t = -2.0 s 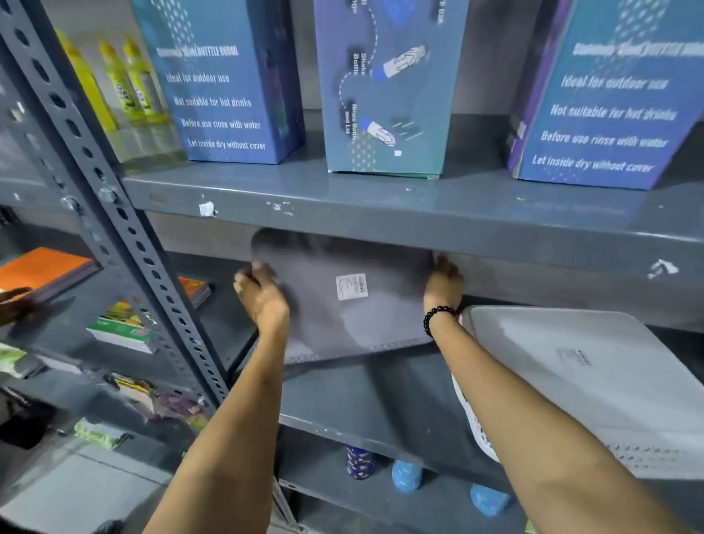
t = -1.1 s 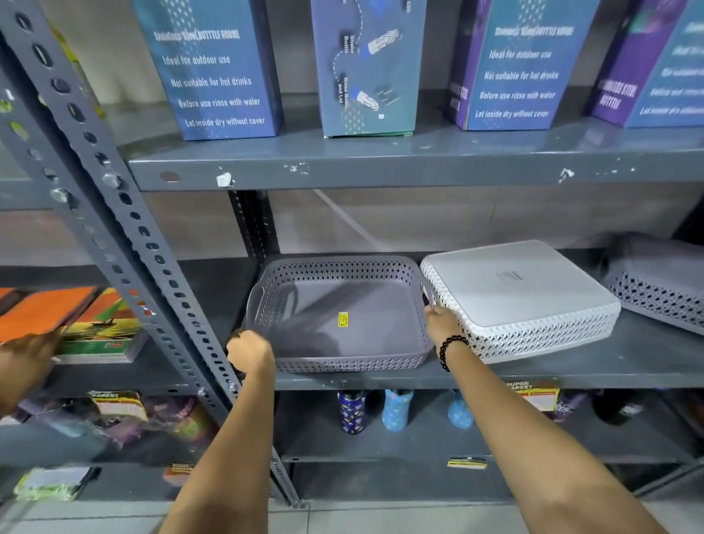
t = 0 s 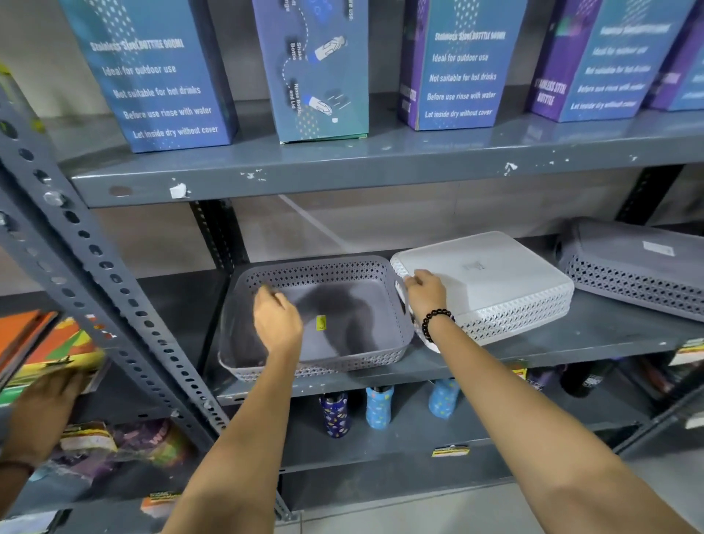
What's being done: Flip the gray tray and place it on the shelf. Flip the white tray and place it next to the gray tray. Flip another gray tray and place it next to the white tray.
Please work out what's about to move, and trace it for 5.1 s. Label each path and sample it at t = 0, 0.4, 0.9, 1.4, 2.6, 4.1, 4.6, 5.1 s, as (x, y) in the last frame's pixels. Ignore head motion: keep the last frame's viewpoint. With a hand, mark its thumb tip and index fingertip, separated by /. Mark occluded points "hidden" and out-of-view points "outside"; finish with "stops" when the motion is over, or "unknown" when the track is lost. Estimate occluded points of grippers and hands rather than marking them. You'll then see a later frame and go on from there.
white perforated plastic tray: (484, 286) (476, 292) (469, 291) (491, 238) (490, 293) stops
gray perforated plastic tray: (638, 268) (638, 268) (638, 268) (638, 268) (638, 268) outside (699, 251) (689, 273)
left hand: (276, 291)/(273, 288) (419, 256)/(408, 260) (431, 259)/(403, 273) (423, 239)/(415, 248) (428, 324)/(418, 315) (589, 217)/(562, 237) (573, 229)/(578, 242) (581, 270)/(575, 275)
right hand: (412, 276)/(414, 288) (512, 256)/(510, 255) (532, 255)/(534, 262) (604, 220)/(574, 227) (573, 285)/(575, 291) outside unknown

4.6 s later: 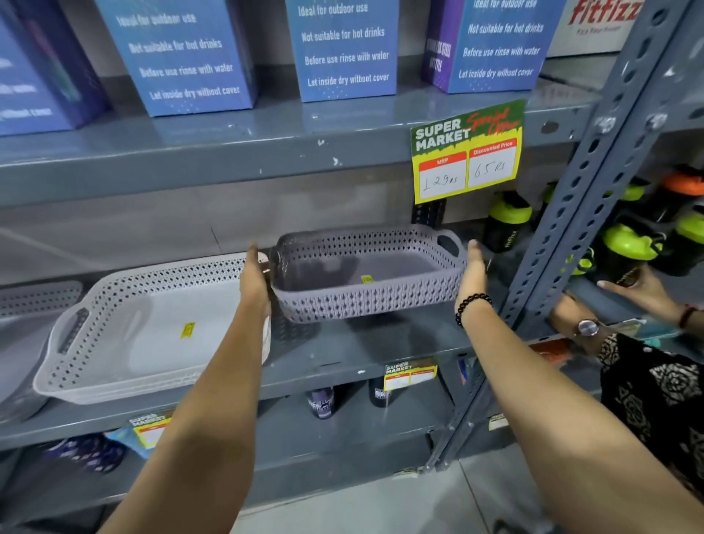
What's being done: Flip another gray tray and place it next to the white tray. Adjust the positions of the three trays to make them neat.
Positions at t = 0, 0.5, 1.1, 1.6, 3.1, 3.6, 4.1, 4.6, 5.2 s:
white perforated plastic tray: (163, 325) (163, 325) (163, 325) (175, 324) (178, 321) (177, 326) (177, 329) (182, 330) (186, 329)
gray perforated plastic tray: (366, 272) (368, 294) stops
left hand: (263, 245)/(281, 259) (270, 294)/(274, 298) (224, 277)/(216, 276) (70, 312)/(62, 310) (62, 322)/(75, 297) (58, 329)/(72, 301) (54, 333)/(70, 304) (62, 332)/(76, 305) (65, 329)/(80, 303)

